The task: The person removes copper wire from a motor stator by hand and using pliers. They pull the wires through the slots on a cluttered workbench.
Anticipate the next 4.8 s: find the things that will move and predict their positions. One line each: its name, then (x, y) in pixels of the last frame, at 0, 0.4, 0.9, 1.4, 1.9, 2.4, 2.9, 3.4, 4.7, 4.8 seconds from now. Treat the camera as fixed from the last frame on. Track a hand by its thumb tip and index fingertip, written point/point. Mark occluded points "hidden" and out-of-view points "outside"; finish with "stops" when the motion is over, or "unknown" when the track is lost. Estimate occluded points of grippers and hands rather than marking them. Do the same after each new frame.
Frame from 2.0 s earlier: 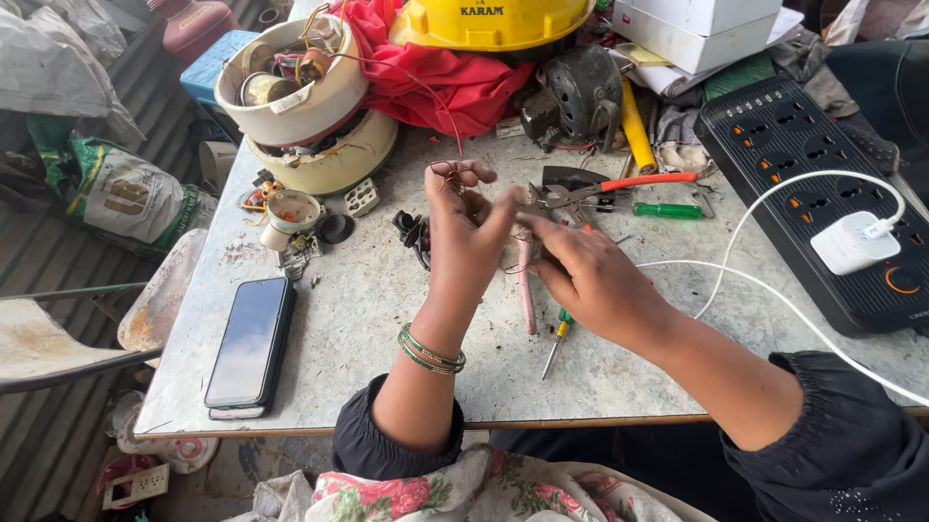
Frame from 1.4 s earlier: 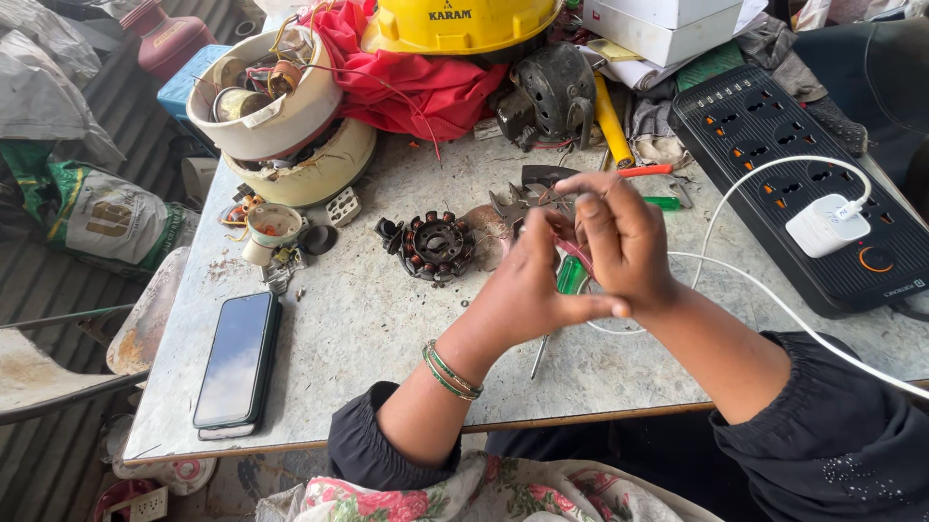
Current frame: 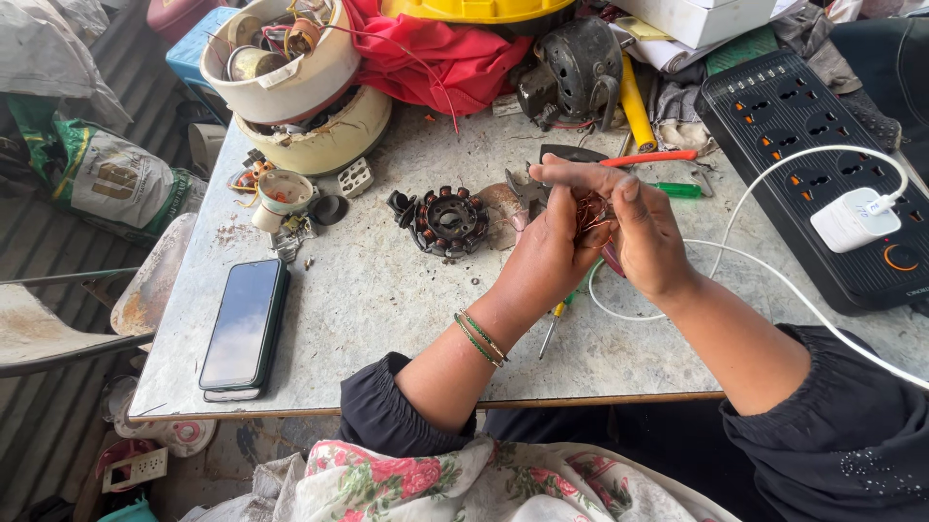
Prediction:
bundle of copper wire: (591, 218) (615, 219) (587, 208) (560, 198) (535, 189) (538, 214) (541, 242) (553, 192) hidden hidden
left hand: (611, 230)/(584, 192) (619, 257)/(584, 175) (633, 259)/(638, 217) (624, 254)/(620, 205) (529, 193)/(524, 145) (443, 165)/(495, 160) (503, 198)/(536, 172) (521, 195)/(538, 126) (516, 212)/(519, 166) (530, 229)/(533, 157)
right hand: (630, 180)/(555, 167) (656, 166)/(603, 197) (678, 156)/(640, 176) (609, 186)/(602, 176) (559, 205)/(546, 177) (498, 281)/(489, 219) (513, 288)/(543, 171) (540, 220)/(561, 200) (536, 212)/(564, 210) (535, 208)/(554, 201)

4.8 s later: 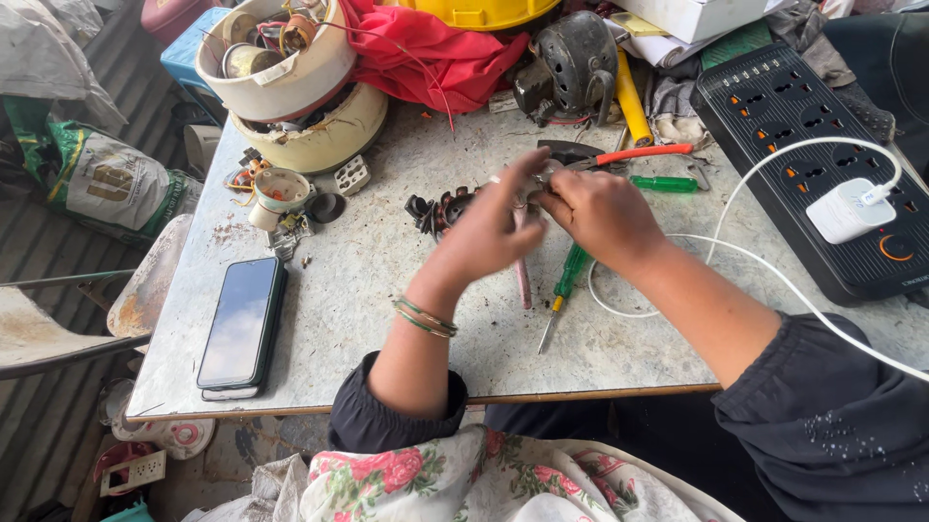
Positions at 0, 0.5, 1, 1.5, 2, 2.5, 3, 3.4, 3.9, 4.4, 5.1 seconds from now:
bundle of copper wire: hidden (545, 158) (527, 153) (504, 165) (447, 160) (438, 166) (440, 164) (436, 163) (427, 165) (468, 180) (465, 176)
left hand: (534, 218)/(536, 145) (558, 190)/(553, 175) (545, 186)/(527, 144) (527, 175)/(525, 165) (458, 146)/(462, 146) (466, 145)/(465, 123) (466, 144)/(475, 131) (463, 146)/(471, 131) (433, 135)/(457, 168) (434, 137)/(461, 165) (450, 140)/(471, 139)
right hand: (538, 198)/(558, 191) (543, 98)/(528, 129) (531, 107)/(498, 106) (503, 117)/(499, 105) (486, 157)/(481, 135) (471, 207)/(469, 195) (476, 202)/(478, 195) (496, 175)/(496, 155) (467, 227)/(472, 204) (483, 204)/(488, 196) (480, 196)/(488, 176)

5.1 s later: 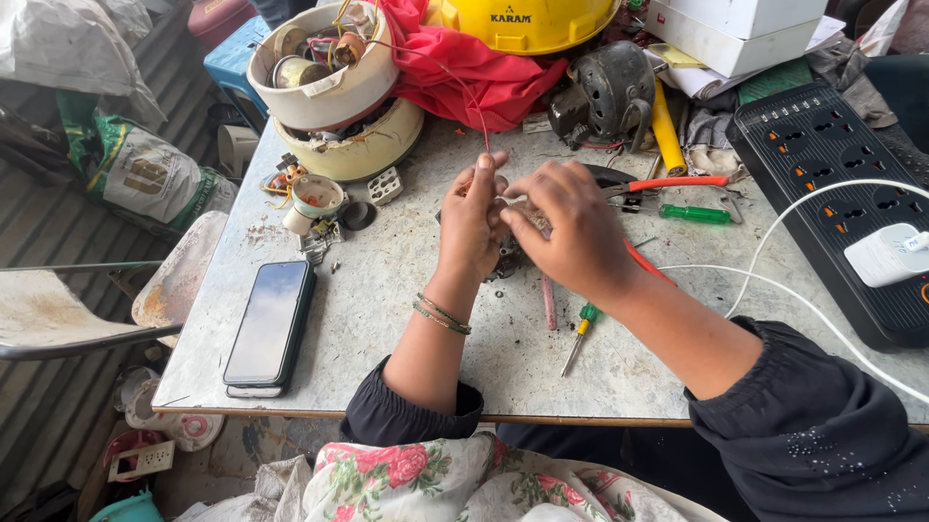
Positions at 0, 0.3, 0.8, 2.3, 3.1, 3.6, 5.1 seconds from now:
bundle of copper wire: (492, 196) (491, 194) (489, 190) (656, 148) (667, 156) (610, 176) (587, 213)
round motor stator with copper coils: (507, 252) (507, 252) (507, 252) (513, 168) (526, 172) (523, 173) (520, 162)
left hand: (479, 160)/(499, 160) (453, 156)/(483, 201) (457, 157)/(492, 188) (548, 209)/(486, 117) (562, 218)/(506, 125) (561, 212)/(495, 125) (535, 198)/(475, 116)
right hand: (506, 218)/(515, 199) (512, 206)/(521, 189) (508, 211)/(518, 169) (655, 101)/(638, 126) (674, 122)/(651, 150) (599, 184)/(595, 191) (558, 228)/(557, 191)

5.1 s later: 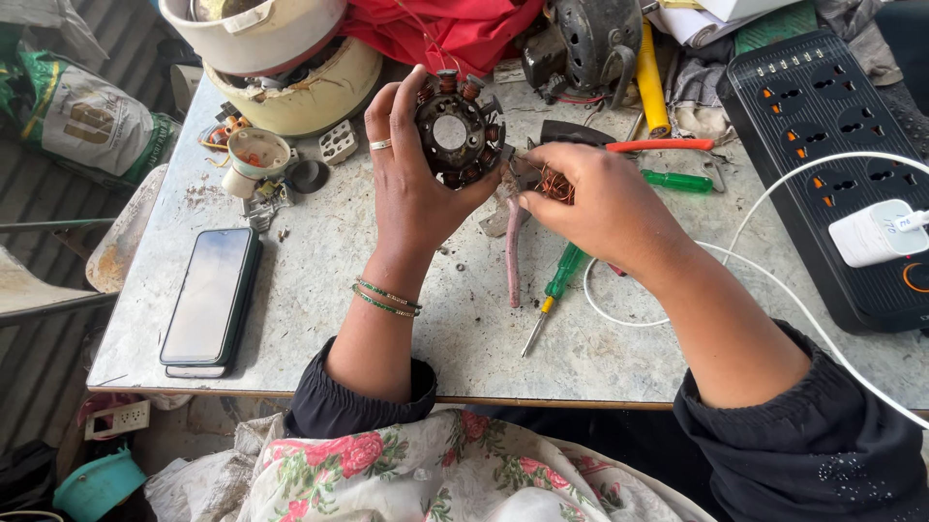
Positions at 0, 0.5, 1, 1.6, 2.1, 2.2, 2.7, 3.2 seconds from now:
bundle of copper wire: (555, 183) (596, 157) (580, 200) (616, 126) (628, 106) (629, 109) (536, 76) hidden
round motor stator with copper coils: (454, 130) (481, 144) (491, 154) (540, 201) (564, 173) (565, 176) (494, 161) (367, 131)
left hand: (497, 165)/(419, 67) (527, 193)/(458, 84) (504, 189)/(487, 101) (562, 283)/(548, 129) (501, 169)/(507, 100) (495, 155)/(527, 116) (444, 131)/(510, 110) (308, 127)/(369, 81)
right hand: (522, 201)/(523, 157) (542, 157)/(558, 161) (531, 194)/(548, 192) (559, 131)/(571, 121) (583, 112)/(578, 83) (584, 112)/(576, 85) (609, 75)/(598, 27) (595, 175)/(603, 162)

